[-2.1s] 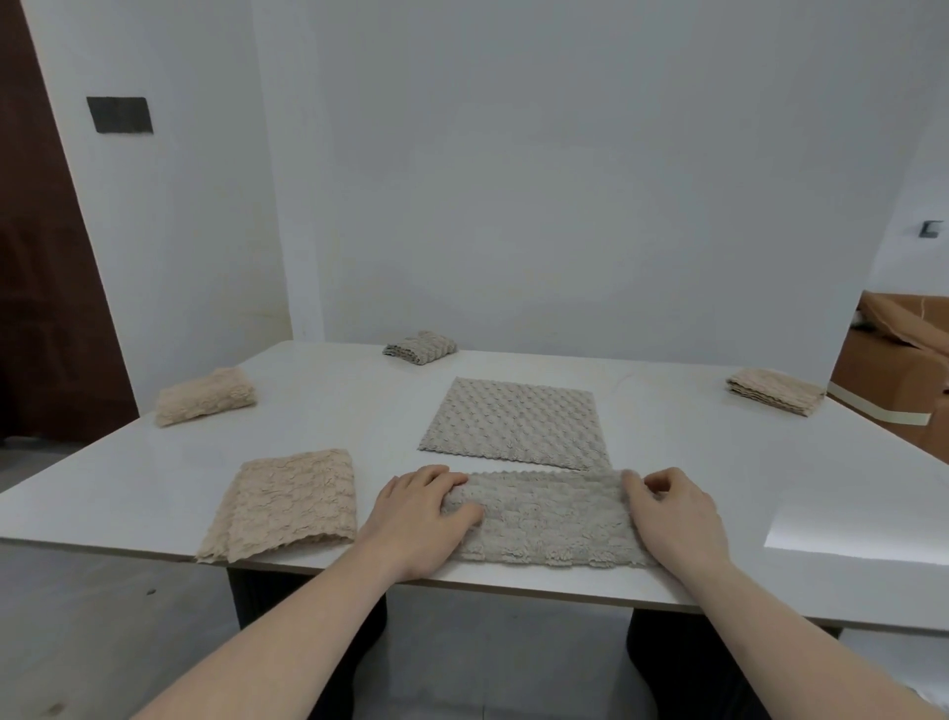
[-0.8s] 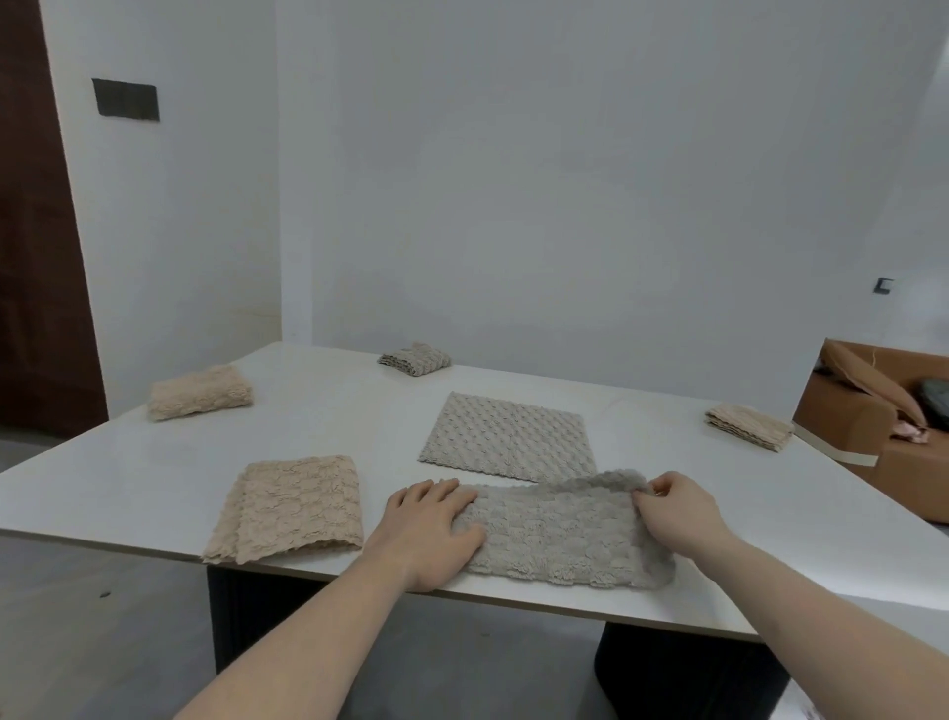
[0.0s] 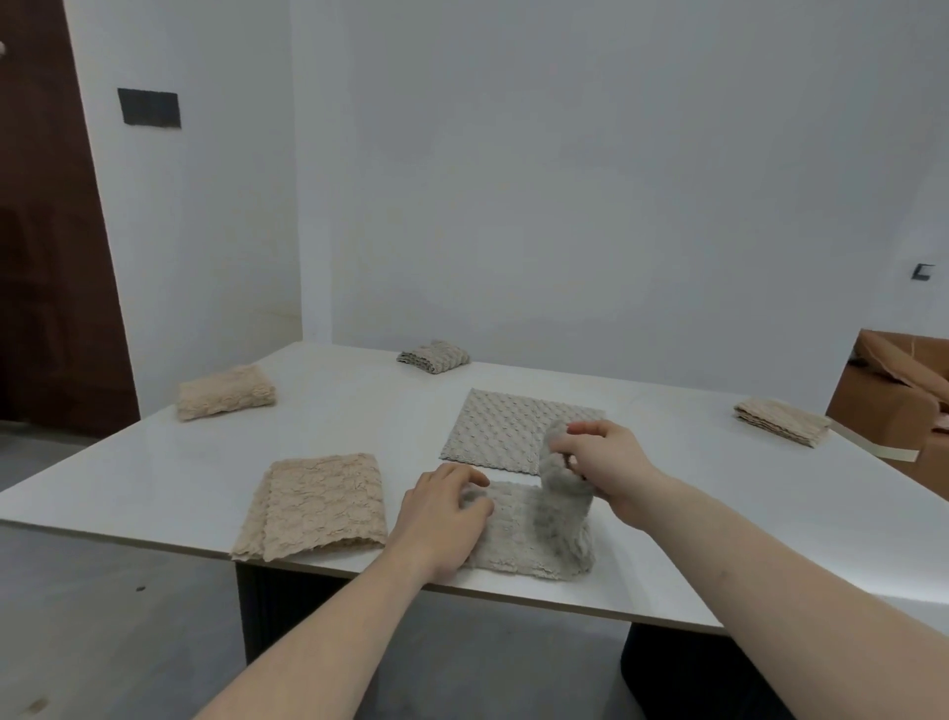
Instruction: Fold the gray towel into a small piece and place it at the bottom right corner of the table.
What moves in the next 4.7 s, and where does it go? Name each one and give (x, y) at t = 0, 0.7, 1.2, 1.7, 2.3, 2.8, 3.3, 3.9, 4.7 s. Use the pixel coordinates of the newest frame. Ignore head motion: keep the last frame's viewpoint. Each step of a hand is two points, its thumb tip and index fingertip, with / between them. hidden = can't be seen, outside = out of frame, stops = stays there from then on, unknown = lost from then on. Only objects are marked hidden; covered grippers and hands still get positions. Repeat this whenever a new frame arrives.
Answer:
gray textured towel: (534, 523) (521, 520) (513, 522) (513, 521) (519, 522) (524, 521) (522, 486) (524, 402) (709, 213)
left hand: (483, 498)/(492, 487) (484, 489)/(484, 509) (462, 473)/(461, 465) (471, 497)/(465, 467) (460, 497)/(480, 488) (467, 493)/(477, 469) (479, 490)/(476, 450) (492, 481)/(464, 454) (614, 343)/(607, 326)
right hand: (552, 447)/(561, 441) (563, 491)/(561, 481) (545, 512)/(548, 485) (541, 519)/(542, 497) (541, 520)/(543, 497) (555, 502)/(568, 480) (548, 510)/(563, 475) (554, 507)/(567, 477) (720, 360)/(707, 354)

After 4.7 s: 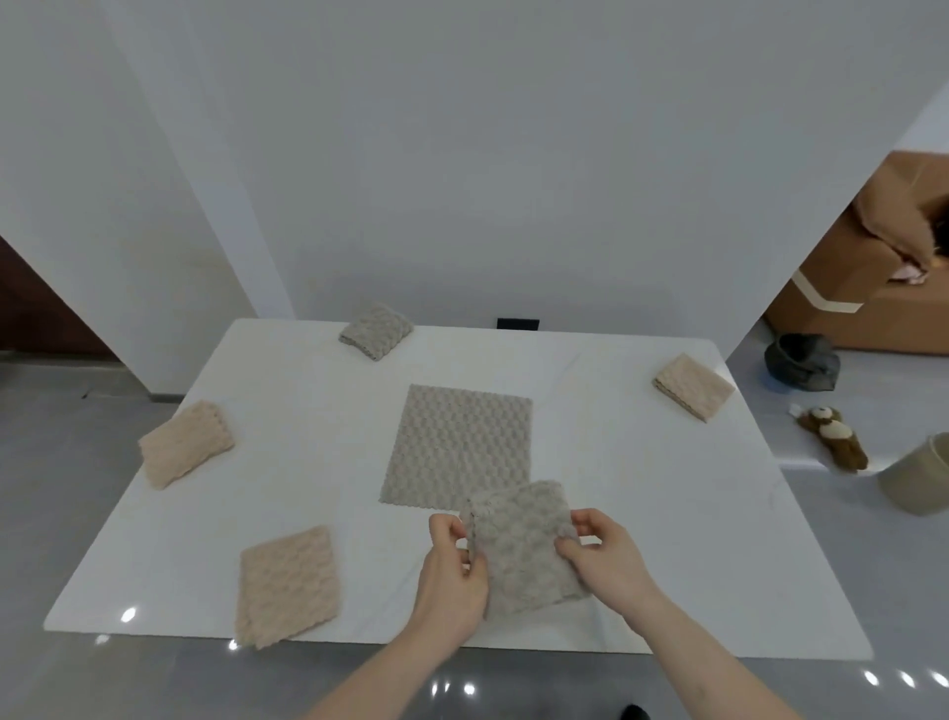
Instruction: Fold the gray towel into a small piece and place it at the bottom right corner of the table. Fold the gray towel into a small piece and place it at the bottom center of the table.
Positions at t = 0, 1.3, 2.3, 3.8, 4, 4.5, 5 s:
gray textured towel: (523, 546) (749, 538) (749, 500) stops
left hand: (474, 549)/(468, 538) (739, 561)/(734, 534) (755, 560)/(724, 532) (420, 628)/(413, 595) (405, 576)/(403, 545) (420, 528)/(418, 503) (415, 534)/(414, 508)
right hand: (562, 543)/(558, 525) (787, 503)/(781, 496) (793, 512)/(766, 494) (571, 596)/(556, 559) (537, 558)/(529, 524) (499, 526)/(496, 504) (502, 530)/(501, 516)

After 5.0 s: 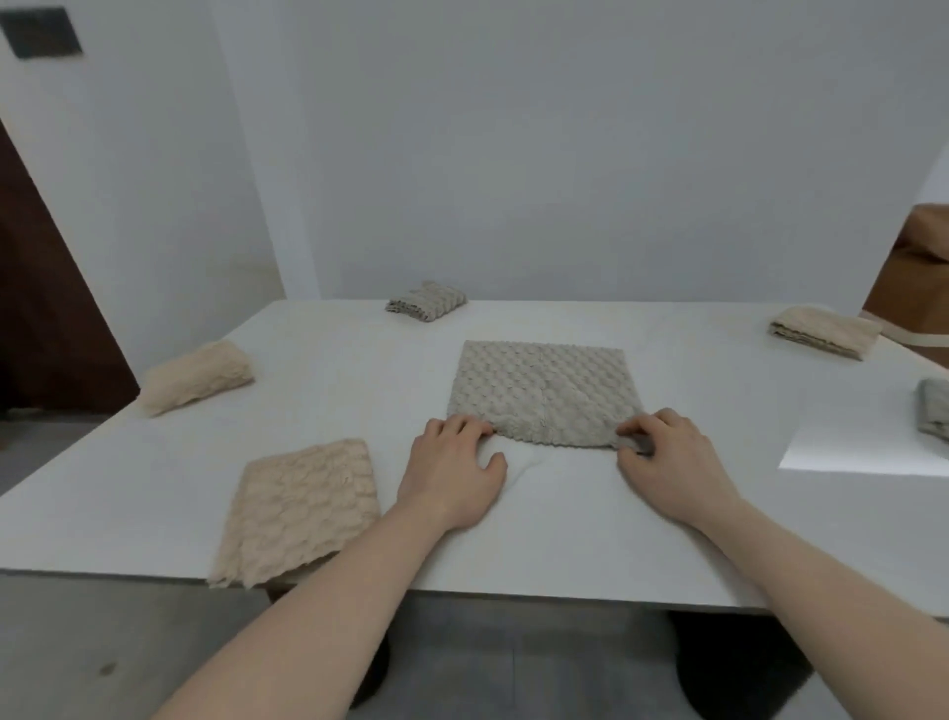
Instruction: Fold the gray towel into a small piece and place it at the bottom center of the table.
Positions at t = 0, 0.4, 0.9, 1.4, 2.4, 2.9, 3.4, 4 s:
gray textured towel: (544, 393) (554, 405) (561, 408) (552, 417) (553, 465) (569, 440) (568, 472) (563, 439)
left hand: (498, 448)/(492, 426) (493, 463)/(486, 441) (494, 463)/(486, 435) (473, 460)/(480, 431) (482, 532)/(483, 532) (430, 289)/(439, 296) (462, 335)/(459, 345) (467, 340)/(471, 341)
right hand: (625, 451)/(619, 437) (637, 479)/(630, 452) (655, 469)/(637, 457) (652, 471)/(648, 474) (674, 532)/(674, 555) (835, 313)/(815, 335) (705, 336)/(699, 356) (678, 345)/(658, 345)

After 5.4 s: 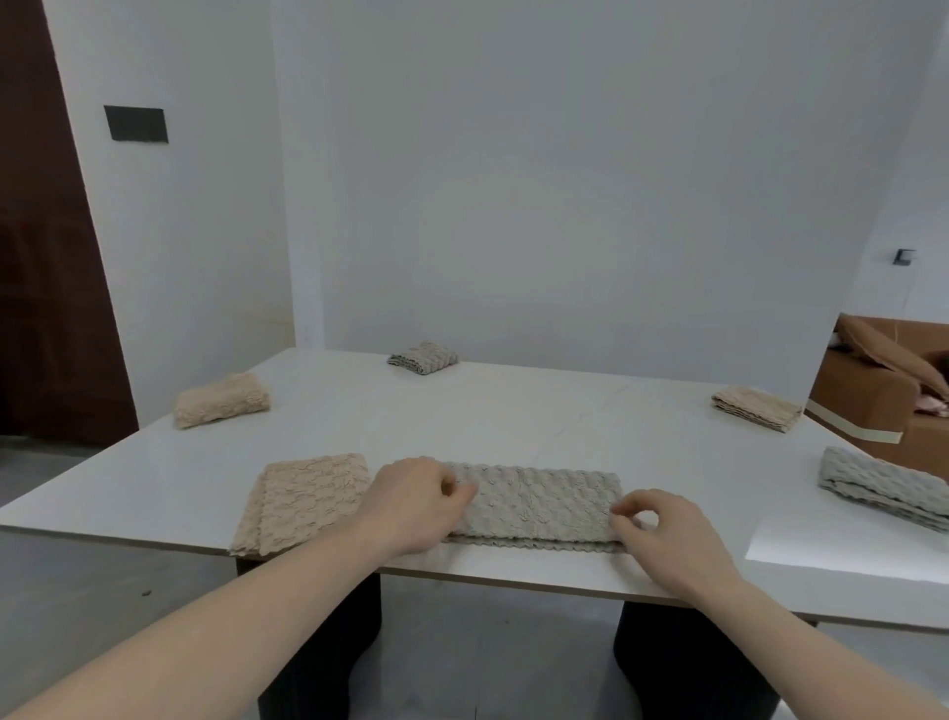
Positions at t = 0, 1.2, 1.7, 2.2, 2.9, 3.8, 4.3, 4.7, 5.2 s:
gray textured towel: (531, 506) (537, 474) (533, 473) (532, 473) (519, 471) (507, 465) (481, 457) stops
left hand: (472, 479)/(445, 509) (539, 469)/(537, 429) (544, 475)/(520, 435) (522, 466)/(491, 440) (465, 467)/(445, 441) (449, 463)/(452, 444) (464, 438)/(460, 471) (454, 457)/(442, 471) (456, 464)/(455, 437)
right hand: (618, 517)/(611, 518) (576, 467)/(586, 443) (579, 465)/(585, 443) (582, 469)/(585, 450) (592, 468)/(601, 472) (536, 415)/(537, 419) (506, 444)/(500, 443) (508, 466)/(512, 437) (509, 473)/(511, 444)

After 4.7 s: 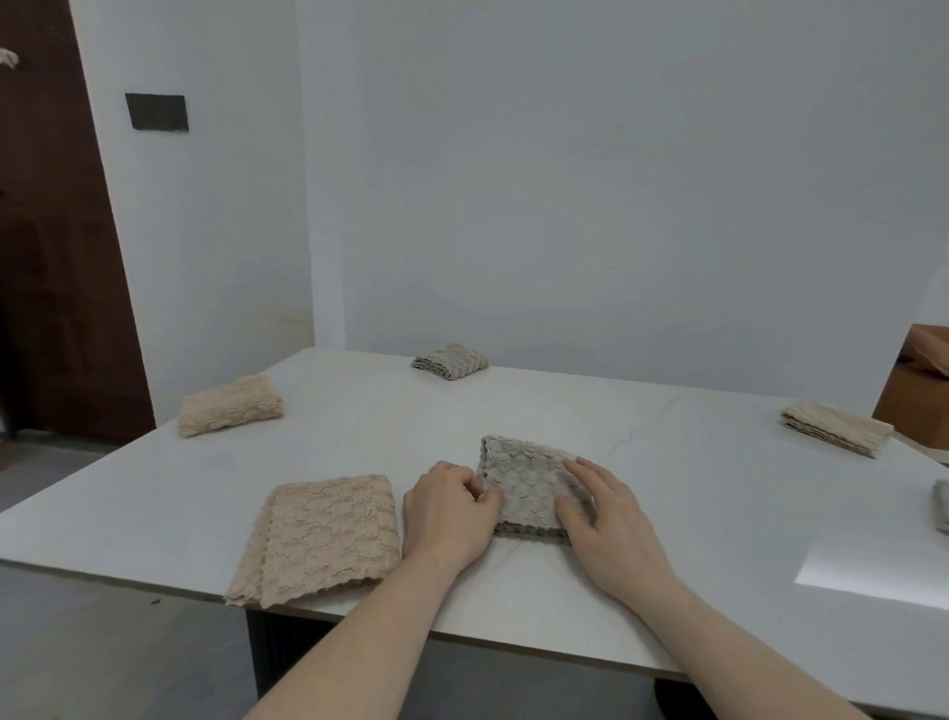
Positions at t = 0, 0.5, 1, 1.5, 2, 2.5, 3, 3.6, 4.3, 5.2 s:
gray textured towel: (528, 487) (529, 491) (528, 495) (533, 495) (530, 495) (532, 498) (532, 509) (672, 532) (855, 586) (907, 596)
left hand: (495, 483)/(481, 500) (498, 491)/(494, 457) (503, 498)/(496, 461) (496, 488)/(470, 450) (495, 491)/(484, 495) (489, 485)/(482, 463) (497, 502)/(508, 479) (638, 485)/(648, 469) (902, 556)/(853, 543) (885, 530)/(828, 516)
right hand: (562, 496)/(565, 461) (561, 505)/(561, 468) (545, 509)/(553, 470) (571, 495)/(578, 466) (569, 500)/(579, 475) (568, 500)/(573, 464) (574, 511)/(566, 469) (756, 482)/(719, 453) (915, 513)/(855, 499) (906, 513)/(833, 504)

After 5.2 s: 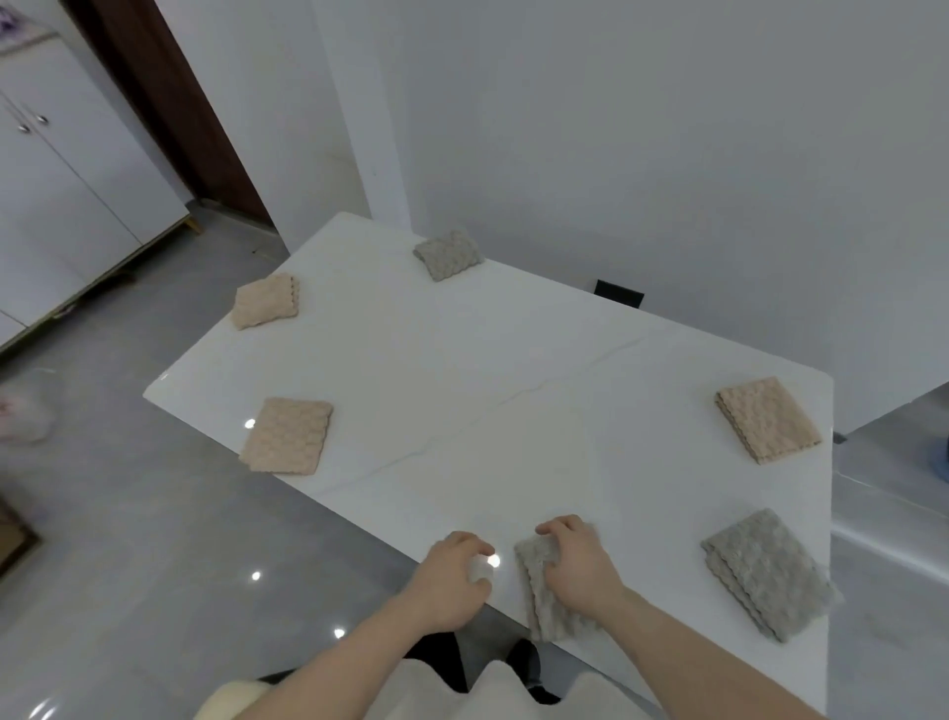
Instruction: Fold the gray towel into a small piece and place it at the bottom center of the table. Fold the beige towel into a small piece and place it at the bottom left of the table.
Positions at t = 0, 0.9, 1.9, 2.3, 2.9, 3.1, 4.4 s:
left hand: (481, 577)/(492, 548) (243, 438)/(260, 414) (134, 356)/(159, 343) (174, 385)/(204, 376) (237, 435)/(247, 404) (239, 428)/(262, 394) (234, 422)/(253, 415)
right hand: (552, 561)/(538, 531) (321, 447)/(336, 414) (212, 368)/(238, 350) (251, 405)/(279, 387) (282, 434)/(318, 403) (279, 444)/(312, 411) (251, 469)/(277, 439)

